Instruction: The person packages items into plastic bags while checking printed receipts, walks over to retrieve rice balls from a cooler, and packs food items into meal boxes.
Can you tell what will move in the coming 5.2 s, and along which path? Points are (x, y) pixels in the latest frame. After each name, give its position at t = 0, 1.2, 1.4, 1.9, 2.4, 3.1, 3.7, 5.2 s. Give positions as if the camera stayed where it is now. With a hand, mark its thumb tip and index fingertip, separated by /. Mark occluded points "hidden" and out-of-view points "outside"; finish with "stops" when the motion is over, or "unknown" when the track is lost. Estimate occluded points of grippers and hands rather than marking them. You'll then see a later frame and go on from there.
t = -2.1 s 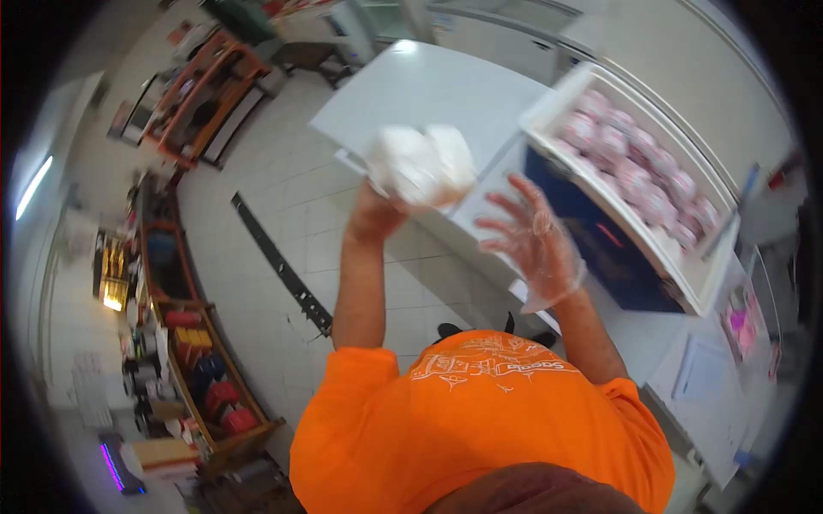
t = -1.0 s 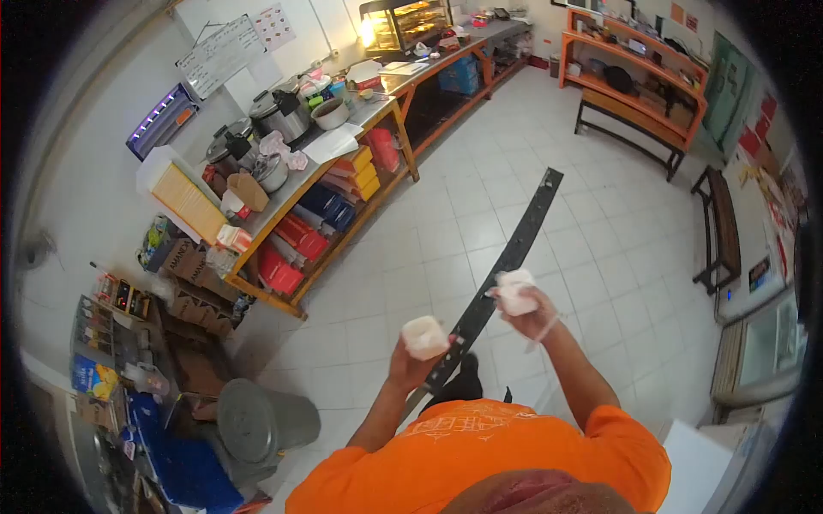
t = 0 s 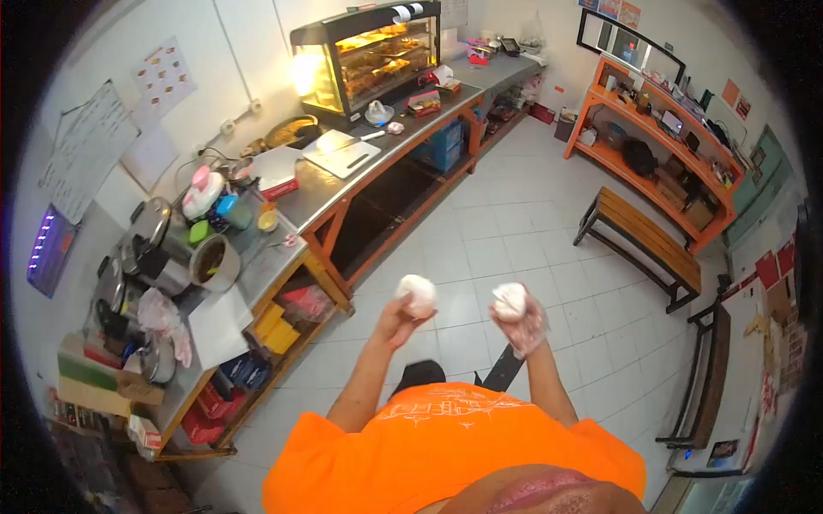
white wrapped rice ball: (415, 296) hidden hidden (441, 89) stops
white wrapped rice ball: (509, 301) (527, 115) (504, 99) hidden hidden (435, 98) stops
left hand: (409, 295)/(419, 285) (447, 83)/(442, 82) (446, 84)/(440, 82) (411, 103)/(401, 98) (405, 91)/(404, 91) (408, 95)/(411, 104) (430, 97)/(422, 88) (431, 104)/(426, 97)
right hand: (528, 297)/(517, 288) (527, 101)/(523, 104) (503, 87)/(499, 90) (436, 90)/(430, 85) (432, 89)/(427, 88) (432, 87)/(429, 92) (436, 94)/(429, 89) (438, 98)/(435, 97)

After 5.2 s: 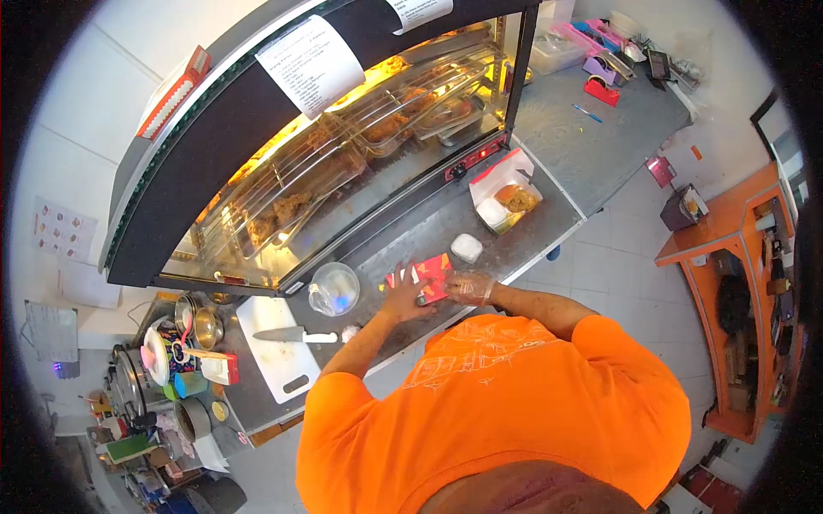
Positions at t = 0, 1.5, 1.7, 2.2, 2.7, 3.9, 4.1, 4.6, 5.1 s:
white wrapped rice ball: (490, 212) (490, 212) (490, 212) hidden hidden (504, 206) (510, 204) (526, 195) (526, 190)
red meal box: (422, 280) (593, 151) stops
red meal box: (505, 194) (505, 194) (505, 194) (511, 201) (510, 203) (512, 192) (513, 193) (521, 182) (520, 173)
left hand: (431, 310)/(432, 278) (599, 143)/(588, 120) (483, 165)/(464, 167) (487, 216)/(480, 220) (493, 215)/(486, 214) (482, 195)/(477, 204) (484, 196)/(477, 208) (503, 196)/(494, 209) (501, 188)/(493, 196)
right hand: (452, 298)/(448, 292) (640, 192)/(635, 190) (576, 160)/(566, 157) (523, 173)/(521, 177) (523, 180)/(518, 180) (518, 78)/(515, 76) (516, 69)/(515, 68) (510, 61)/(511, 63) (542, 63)/(539, 68)

